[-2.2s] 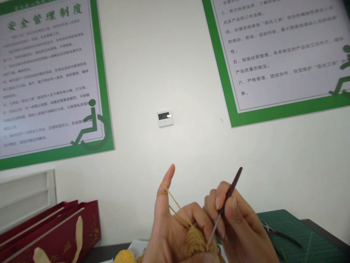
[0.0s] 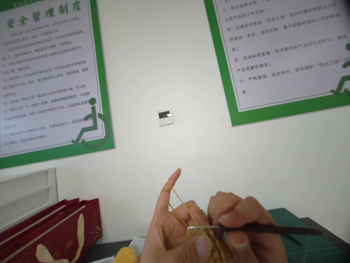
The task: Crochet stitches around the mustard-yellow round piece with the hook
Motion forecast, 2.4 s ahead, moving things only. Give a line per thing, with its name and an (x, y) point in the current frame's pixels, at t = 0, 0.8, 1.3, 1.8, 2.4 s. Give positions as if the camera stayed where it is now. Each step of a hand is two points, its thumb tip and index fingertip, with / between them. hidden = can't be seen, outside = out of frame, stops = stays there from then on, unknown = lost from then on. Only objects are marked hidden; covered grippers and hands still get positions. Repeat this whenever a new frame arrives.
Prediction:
crochet hook with maroon handle: (249, 229) (225, 230) (235, 206) (231, 237) (225, 204)
mustard-yellow round crochet piece: (211, 247) (202, 237) (204, 246) (208, 242) (204, 240)
left hand: (209, 238)/(178, 172) (211, 221)/(180, 174) (205, 241)/(192, 174) (208, 229)/(200, 183) (204, 225)/(185, 177)
right hand: (235, 236)/(226, 230) (218, 227)/(214, 230) (242, 194)/(230, 210) (223, 216)/(217, 201) (214, 206)/(213, 207)

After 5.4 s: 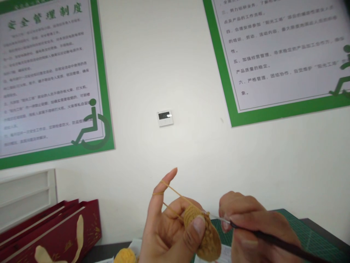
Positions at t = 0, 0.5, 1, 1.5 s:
crochet hook with maroon handle: (262, 236) (217, 202) (218, 203) (222, 204)
left hand: (201, 215)/(170, 171) (203, 218)/(191, 181) (202, 217)/(183, 176) (203, 221)/(178, 177)
right hand: (243, 229)/(234, 223) (216, 190)/(217, 218) (216, 188)/(216, 217) (216, 193)/(219, 218)

